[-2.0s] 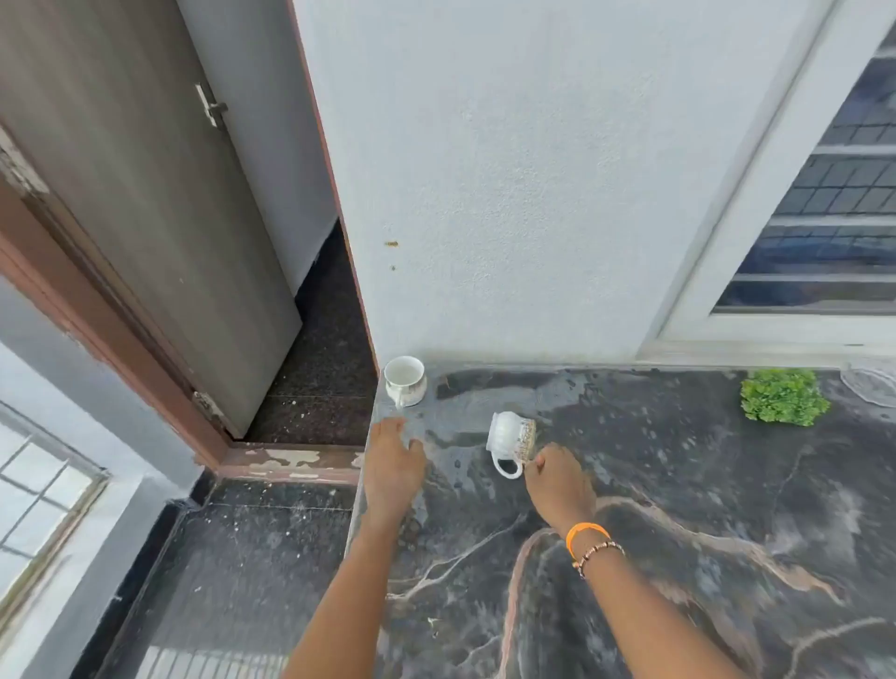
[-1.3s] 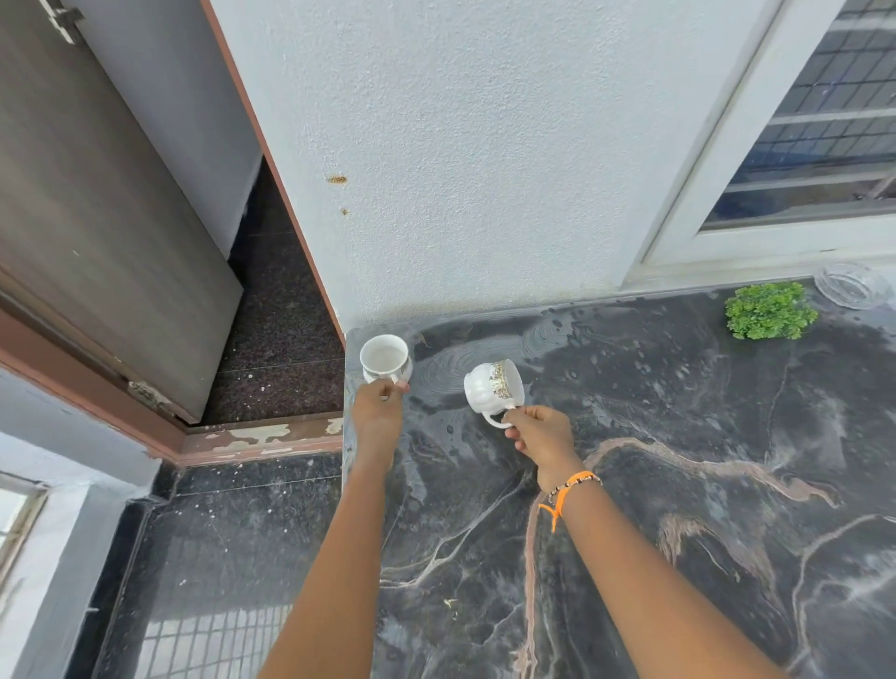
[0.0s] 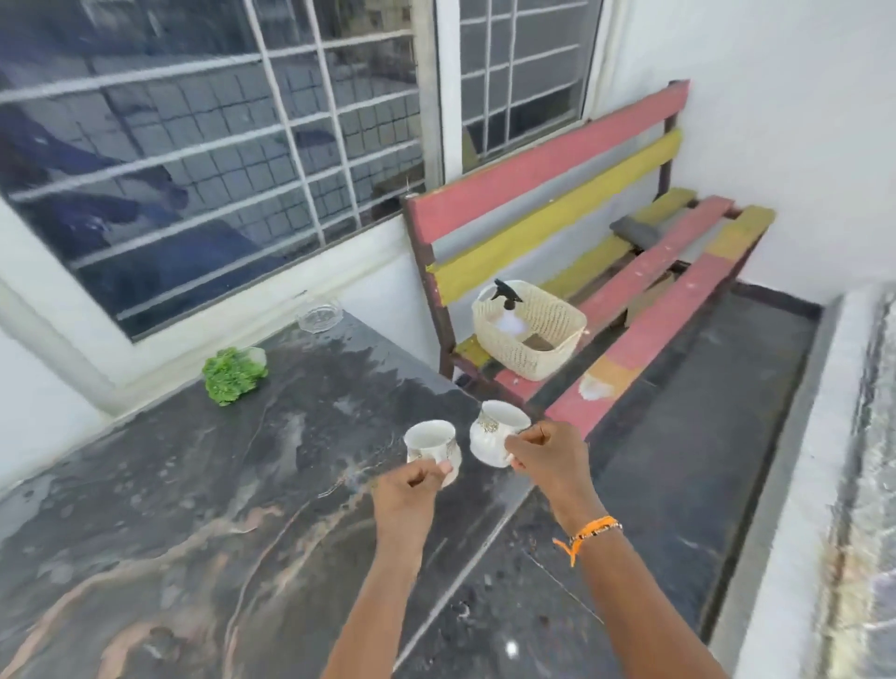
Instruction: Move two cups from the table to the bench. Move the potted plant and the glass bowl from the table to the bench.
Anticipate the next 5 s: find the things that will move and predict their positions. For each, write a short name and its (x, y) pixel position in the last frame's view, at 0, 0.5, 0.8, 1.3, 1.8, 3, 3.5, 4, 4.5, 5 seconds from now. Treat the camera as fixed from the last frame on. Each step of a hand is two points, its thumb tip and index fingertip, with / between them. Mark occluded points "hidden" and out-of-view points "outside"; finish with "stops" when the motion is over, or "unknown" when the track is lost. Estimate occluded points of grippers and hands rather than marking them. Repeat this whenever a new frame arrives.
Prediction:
white ceramic cup: (431, 448) (574, 359) (587, 362) (579, 373) (581, 387) stops
white ceramic cup: (498, 431) (621, 352) (623, 358) (604, 367) (604, 375) stops
small green potted plant: (234, 374) (234, 374) (234, 374) (234, 374) (234, 374) (234, 374) (225, 364) (241, 341) (330, 337) (506, 312)
clear glass bowl: (319, 316) (319, 316) (319, 316) (319, 316) (319, 316) (319, 316) (323, 323) (330, 331) (389, 326) (563, 314)
left hand: (447, 464)/(447, 485) (580, 374)/(578, 384) (590, 382)/(597, 385) (587, 393)/(586, 393) (594, 409)/(590, 405) (302, 370)/(279, 381) (246, 343)/(245, 392) (273, 346)/(240, 355) (356, 343)/(329, 349) (525, 331)/(514, 318)
right hand: (514, 446)/(518, 464) (631, 365)/(635, 372) (632, 372)/(636, 377) (615, 383)/(621, 384) (615, 391)/(615, 390) (354, 335)/(343, 331) (335, 328)/(330, 331) (342, 324)/(348, 316) (404, 315)/(412, 318) (583, 312)/(587, 313)

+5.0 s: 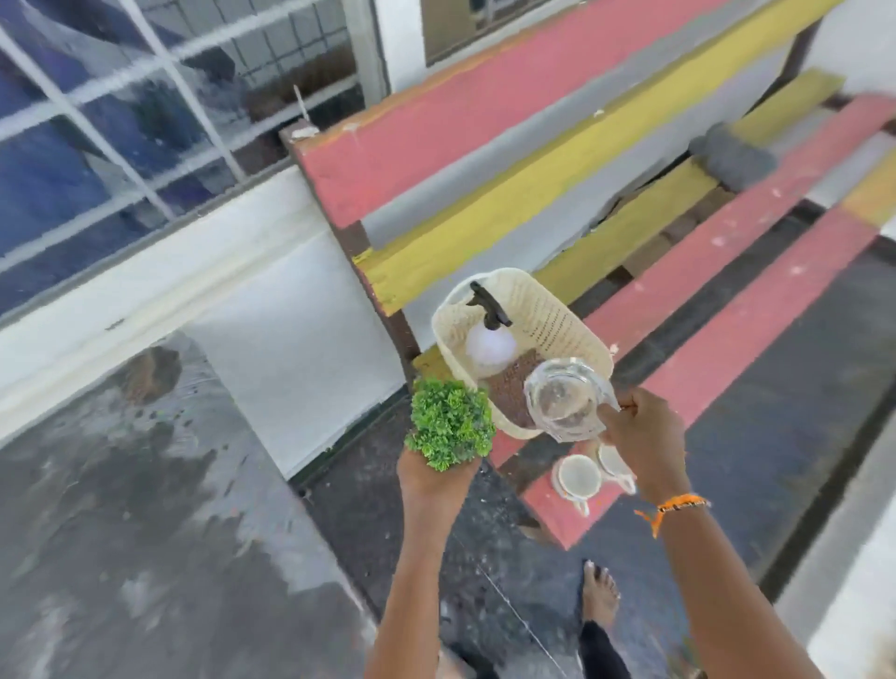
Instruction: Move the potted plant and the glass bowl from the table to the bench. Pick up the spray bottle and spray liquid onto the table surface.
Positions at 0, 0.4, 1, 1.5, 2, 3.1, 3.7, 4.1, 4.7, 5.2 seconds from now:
small green potted plant: (449, 423) (670, 405) (676, 394) (674, 407) (673, 403) (673, 403) (673, 403) hidden hidden hidden
clear glass bowl: (568, 398) (716, 398) (691, 393) (692, 392) (699, 387) (699, 387) (699, 387) hidden hidden hidden
white spray bottle with black trigger: (491, 337) (491, 337) (491, 337) (491, 337) (491, 337) (502, 336) (409, 617) outside outside outside
left hand: (486, 450)/(464, 434) (683, 445)/(657, 417) (635, 395)/(657, 389) (667, 427)/(630, 405) (626, 427)/(616, 411) (499, 398)/(500, 378) outside unknown
right hand: (604, 410)/(610, 418) (741, 406)/(747, 414) (714, 405)/(717, 403) (718, 408)/(722, 404) (673, 407)/(665, 401) (502, 326)/(504, 318) (321, 570)/(348, 554) outside unknown

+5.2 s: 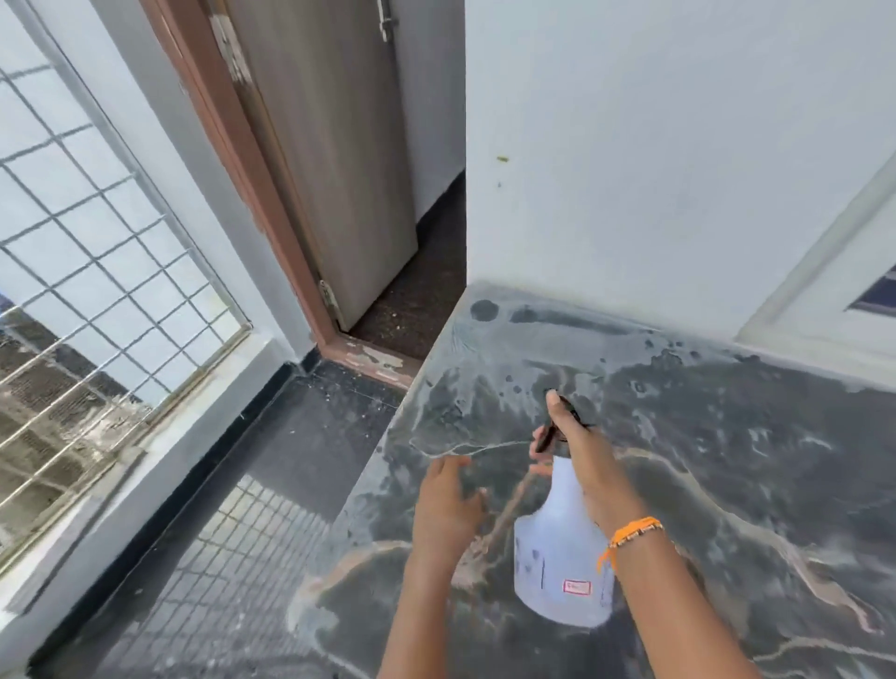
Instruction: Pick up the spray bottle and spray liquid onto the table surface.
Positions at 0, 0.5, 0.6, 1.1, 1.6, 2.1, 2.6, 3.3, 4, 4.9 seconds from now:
white spray bottle with black trigger: (563, 539) (509, 454) (514, 455) (605, 496) (804, 602) outside outside outside outside outside
left hand: (478, 485)/(471, 456) (473, 434)/(465, 388) (485, 435)/(471, 386) (535, 472)/(526, 407) (730, 566)/(713, 490) (853, 658)/(832, 539) (818, 639)/(774, 535) outside/(386, 595) outside/(554, 638) outside
right hand: (546, 394)/(534, 439) (522, 346)/(506, 373) (542, 352)/(518, 380) (653, 386)/(628, 407) (862, 480)/(849, 500) outside outside (443, 589)/(451, 634) outside outside

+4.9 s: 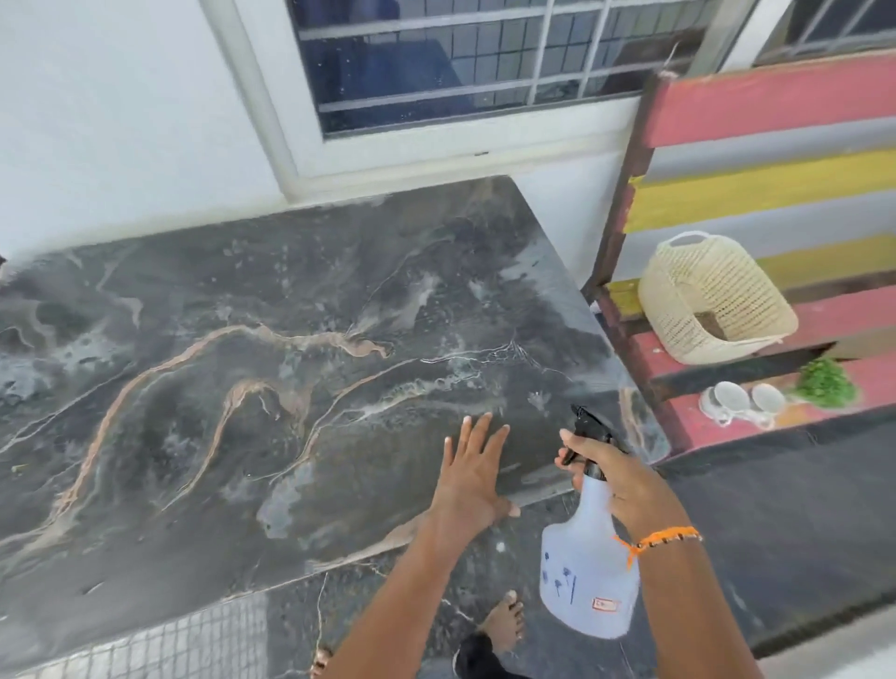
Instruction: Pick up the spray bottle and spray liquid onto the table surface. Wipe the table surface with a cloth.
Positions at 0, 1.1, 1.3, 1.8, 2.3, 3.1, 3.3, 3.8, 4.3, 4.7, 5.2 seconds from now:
white spray bottle with black trigger: (588, 557) (631, 394) (687, 363) (774, 264) (699, 274) (696, 280) (696, 280) (696, 280) (696, 280) hidden hidden
red checkered cloth: (710, 325) (710, 325) (710, 325) (710, 325) (710, 325) (713, 311) (738, 288) (725, 260) (604, 330) (361, 518) outside
left hand: (510, 501)/(502, 418) (573, 358)/(547, 313) (622, 341)/(603, 305) (739, 284)/(726, 264) (718, 290)/(706, 275) (715, 298)/(701, 287) (726, 301)/(713, 286) (681, 271)/(678, 270) (578, 332)/(561, 299) (382, 500)/(318, 470) (11, 580)/(19, 547)
right hand: (556, 434)/(559, 452) (605, 294)/(608, 307) (681, 253)/(669, 264) (760, 219)/(779, 237) (710, 268)/(708, 263) (718, 316)/(717, 317) (727, 303)/(729, 303) (708, 255)/(694, 259) (569, 346)/(546, 318) (378, 532)/(336, 527) (6, 590)/outside

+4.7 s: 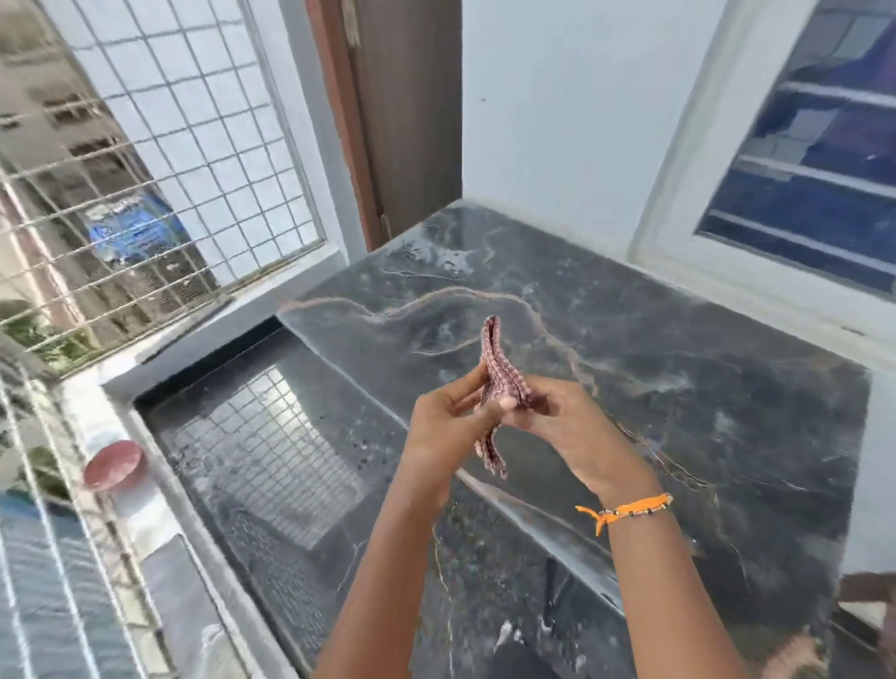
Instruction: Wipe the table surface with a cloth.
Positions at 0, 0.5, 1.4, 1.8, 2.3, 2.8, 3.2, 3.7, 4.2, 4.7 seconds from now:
red checkered cloth: (497, 392) (363, 303) (403, 228) (397, 210) (385, 287) (390, 287) (389, 289) (390, 295) (461, 252) (417, 235)
left hand: (512, 403)/(497, 364) (366, 300)/(376, 292) (368, 223)/(383, 229) (390, 238)/(402, 213) (361, 284)/(360, 288) (365, 282)/(360, 283) (365, 285)/(362, 285) (346, 268)/(358, 263) (364, 258)/(375, 236) (366, 252)/(379, 232)
right hand: (494, 416)/(481, 391) (363, 301)/(345, 293) (431, 191)/(413, 197) (399, 177)/(396, 194) (379, 260)/(386, 267) (384, 282)/(388, 269) (409, 283)/(407, 275) (367, 294)/(370, 285) (456, 256)/(471, 245) (395, 235)/(400, 223)

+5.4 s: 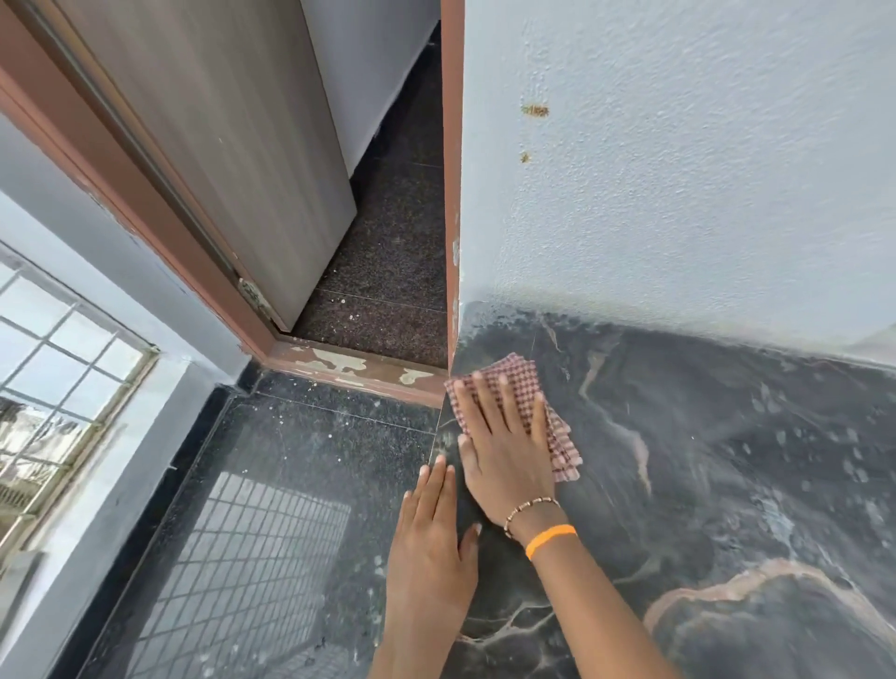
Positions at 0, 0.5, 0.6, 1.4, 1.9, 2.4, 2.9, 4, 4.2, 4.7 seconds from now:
red checkered cloth: (514, 416) (606, 365) (643, 380) (809, 418) (604, 451) outside (636, 552) outside outside (798, 424)
left hand: (472, 509)/(445, 447) (508, 514)/(465, 438) (507, 514)/(464, 437) (607, 587)/(545, 459) (620, 611)/(533, 483) outside/(558, 550) outside/(548, 551) outside/(804, 550) outside/(809, 532) (889, 672)/(794, 530)
right hand: (467, 436)/(461, 381) (567, 351)/(585, 312) (601, 361)/(626, 327) (765, 406)/(773, 361) (555, 469)/(553, 411) (872, 594)/(891, 539) (584, 576)/(569, 514) outside/(883, 474) outside (753, 434)/(751, 377)

